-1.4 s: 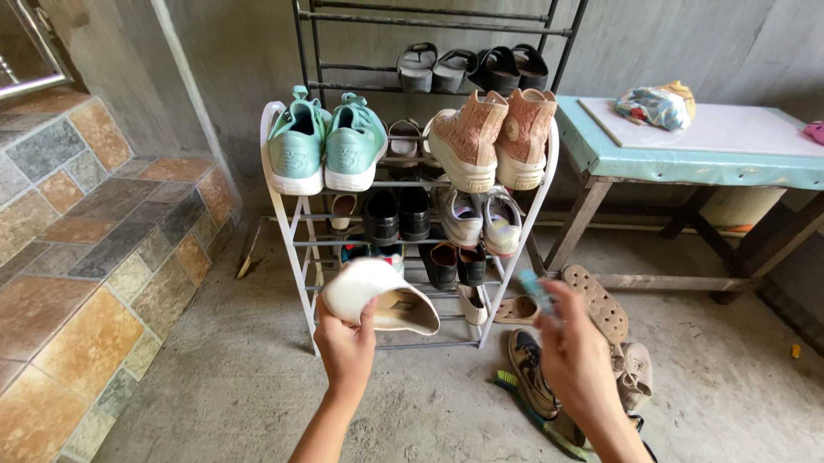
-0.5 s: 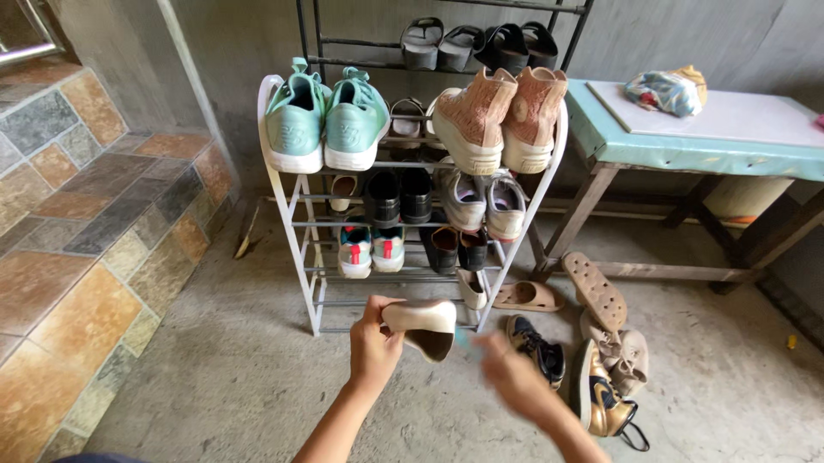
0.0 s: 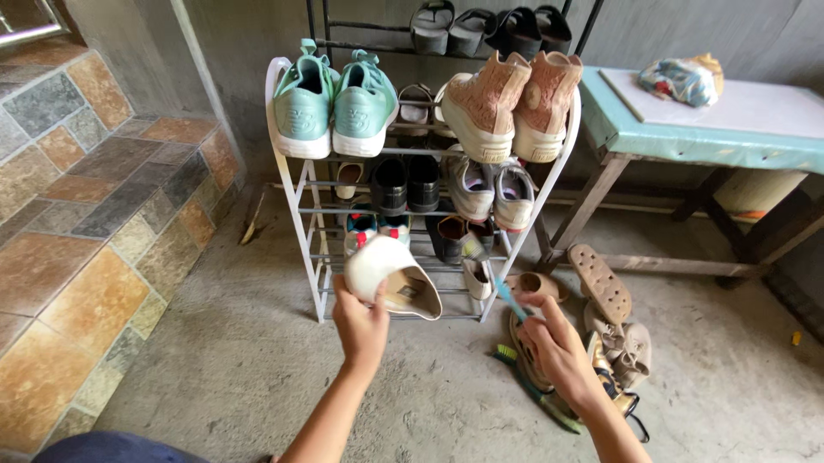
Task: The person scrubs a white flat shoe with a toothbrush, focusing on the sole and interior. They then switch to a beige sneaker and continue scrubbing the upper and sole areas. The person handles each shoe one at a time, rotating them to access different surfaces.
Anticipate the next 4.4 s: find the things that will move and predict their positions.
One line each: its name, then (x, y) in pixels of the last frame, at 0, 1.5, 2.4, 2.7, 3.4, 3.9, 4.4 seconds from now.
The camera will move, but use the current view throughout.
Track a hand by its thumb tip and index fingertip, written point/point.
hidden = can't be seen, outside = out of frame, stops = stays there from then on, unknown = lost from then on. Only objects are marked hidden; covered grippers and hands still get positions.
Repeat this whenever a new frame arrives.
white flat shoe: (391, 278) (410, 281) (434, 304) (426, 301) (419, 289) (375, 278) (457, 344)
blue and white toothbrush: (501, 288) (465, 316) (487, 324) (490, 354) (462, 333) (502, 299) (484, 311)
left hand: (385, 282)/(365, 275) (402, 281)/(380, 274) (421, 296)/(419, 289) (407, 289)/(405, 282) (395, 287)/(392, 279) (367, 279)/(349, 270) (445, 314)/(404, 283)
right hand: (527, 326)/(513, 304) (508, 335)/(492, 325) (518, 333)/(510, 327) (516, 345)/(515, 352) (491, 345)/(487, 331) (519, 322)/(529, 320) (472, 346)/(465, 347)

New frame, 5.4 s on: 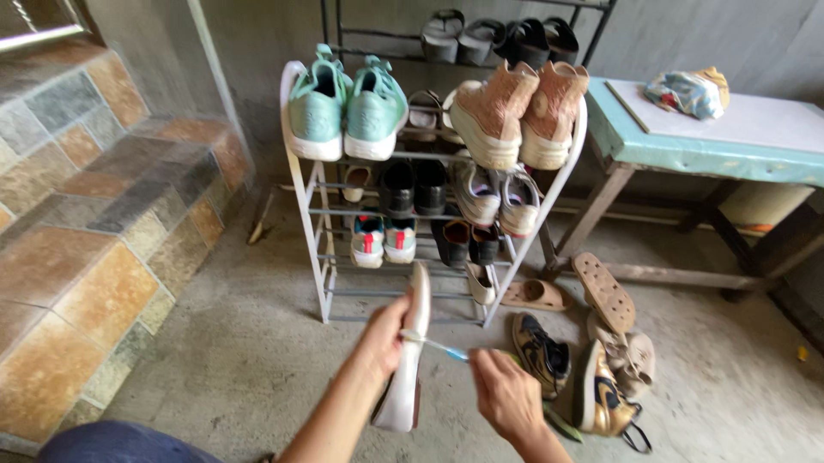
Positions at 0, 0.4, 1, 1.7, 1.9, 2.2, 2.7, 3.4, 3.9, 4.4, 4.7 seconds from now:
white flat shoe: (406, 350) (436, 359) (473, 356) (448, 313) (421, 288) (487, 280) stops
blue and white toothbrush: (448, 350) (476, 319) (512, 338) (504, 366) (505, 357) (514, 317) (549, 287) (541, 288) (575, 317) hidden hidden
beige lace-up sneaker: (639, 360) (639, 360) (639, 360) (639, 360) (639, 360) (639, 360) (560, 267) (560, 296) (511, 320) (525, 337) (537, 335)
left hand: (415, 294)/(427, 302) (418, 311)/(432, 316) (467, 387)/(472, 392) (440, 302)/(435, 304) (415, 276)/(409, 278) (383, 292)/(362, 278) (468, 350)/(469, 324) (464, 351)/(480, 362) (455, 332)/(491, 357) (471, 341)/(486, 353) (497, 344)/(492, 333)
right hand: (483, 355)/(482, 358) (446, 392)/(461, 353) (483, 355)/(486, 368) (478, 378)/(476, 382) (477, 376)/(479, 380) (504, 344)/(500, 358) (555, 311)/(556, 298) (555, 320)/(559, 304) (598, 335)/(587, 342) (590, 352)/(575, 350) (599, 365)/(598, 356)

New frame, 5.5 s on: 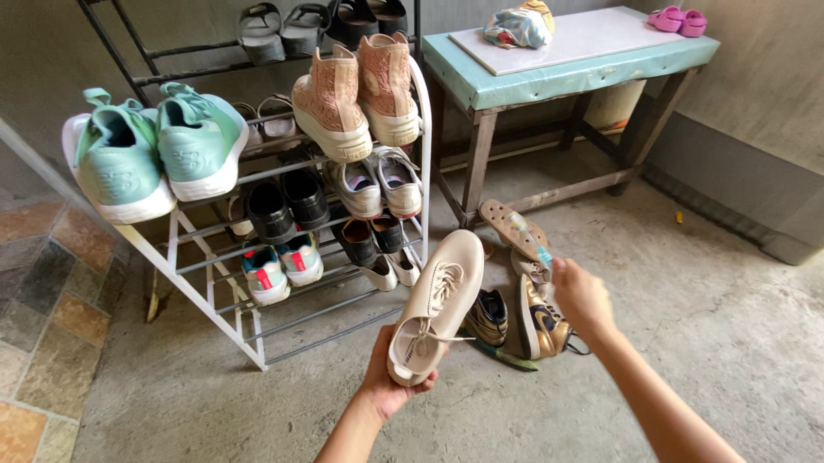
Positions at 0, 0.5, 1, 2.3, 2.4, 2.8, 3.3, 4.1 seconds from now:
blue and white toothbrush: (539, 251) (475, 332) (535, 250) (545, 263) (534, 266) (510, 284) (507, 278) (477, 305)
beige lace-up sneaker: (436, 306) (439, 299) (434, 301) (482, 324) (470, 327) (461, 338) (437, 331) (394, 309)
left hand: (395, 321)/(436, 339) (406, 315)/(450, 319) (401, 327)/(446, 332) (424, 334)/(425, 335) (434, 335)/(428, 336) (426, 335)/(432, 332) (418, 343)/(420, 334) (394, 300)/(425, 298)
right hand: (554, 258)/(557, 280) (534, 314)/(541, 306) (551, 270)/(555, 286) (522, 287)/(523, 302) (512, 294)/(510, 304) (497, 303)/(496, 321) (493, 299)/(493, 321) (491, 314)/(494, 327)

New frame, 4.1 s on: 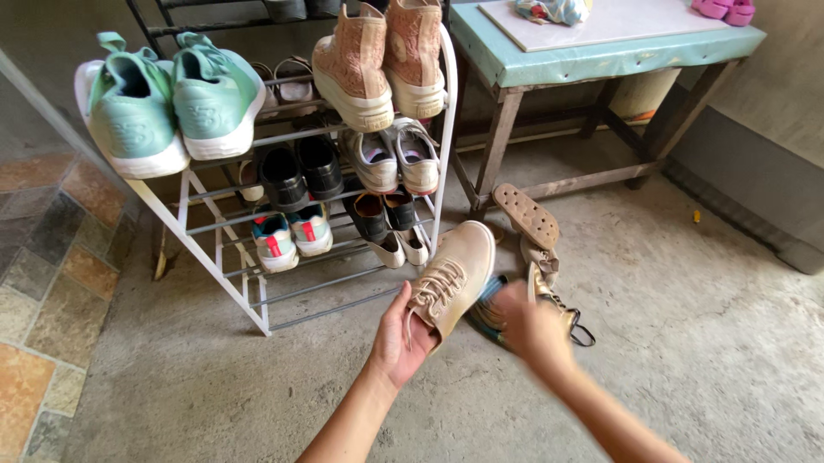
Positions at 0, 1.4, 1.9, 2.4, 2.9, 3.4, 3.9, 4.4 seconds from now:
blue and white toothbrush: (487, 292) (510, 275) (490, 280) (490, 285) (492, 288) (484, 280) (522, 246) (494, 267)
beige lace-up sneaker: (449, 283) (411, 316) (414, 301) (434, 293) (421, 294) (403, 290) (422, 304) (437, 338)
left hand: (404, 281)/(434, 281) (400, 297)/(414, 304) (403, 299)/(407, 295) (395, 295)/(422, 289) (413, 300)/(422, 289) (433, 316)/(435, 324) (408, 300)/(415, 306) (435, 336)/(438, 342)
right hand: (501, 302)/(502, 316) (533, 285)/(526, 286) (510, 290)/(510, 294) (516, 305)/(507, 294) (527, 315)/(542, 308) (503, 291)/(509, 295) (539, 271)/(535, 284) (487, 293)/(475, 293)

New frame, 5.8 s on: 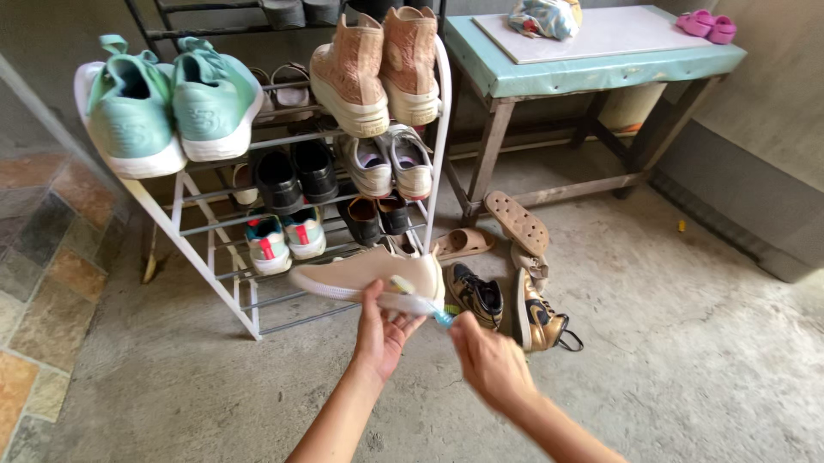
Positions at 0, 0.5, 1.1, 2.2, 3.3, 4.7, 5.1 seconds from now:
blue and white toothbrush: (433, 310) (503, 264) (503, 285) (473, 326) (467, 313) (476, 301) (478, 280)
beige lace-up sneaker: (371, 277) (409, 299) (411, 305) (419, 300) (422, 309) (432, 314) (438, 313)
left hand: (378, 284)/(390, 288) (391, 288)/(434, 307) (394, 293)/(443, 294) (388, 306)/(427, 301) (400, 318)/(421, 308) (436, 330)/(428, 294) (409, 311)/(444, 313)
right hand: (461, 339)/(468, 344) (523, 282)/(522, 299) (518, 302)/(521, 309) (498, 317)/(500, 329) (497, 321)/(501, 339) (518, 300)/(517, 303) (506, 298)/(497, 307)

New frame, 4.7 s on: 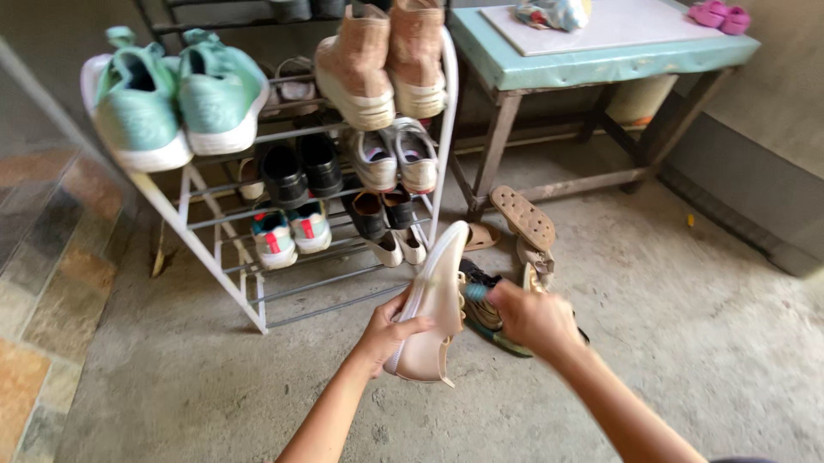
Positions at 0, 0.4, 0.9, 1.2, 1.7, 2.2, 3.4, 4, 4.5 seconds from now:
blue and white toothbrush: (474, 292) (477, 270) (524, 250) (520, 251) (500, 269) (507, 248) (466, 253) (460, 247) (447, 281)
beige lace-up sneaker: (430, 305) (436, 303) (436, 309) (429, 320) (400, 309) (433, 301) (406, 287) (395, 294) (398, 289)
left hand: (434, 321)/(426, 285) (406, 302)/(442, 304) (422, 324)/(451, 310) (400, 328)/(452, 317) (372, 309)/(425, 307) (422, 308)/(458, 298) (392, 275)/(392, 270) (374, 270)/(383, 258) (378, 267)/(389, 268)
right hand: (516, 291)/(516, 293) (504, 289)/(495, 298) (549, 263)/(550, 269) (540, 259)/(544, 278) (520, 271)/(525, 292) (488, 255)/(481, 265) (478, 267)/(473, 294) (474, 265)/(479, 269) (472, 285)/(472, 280)

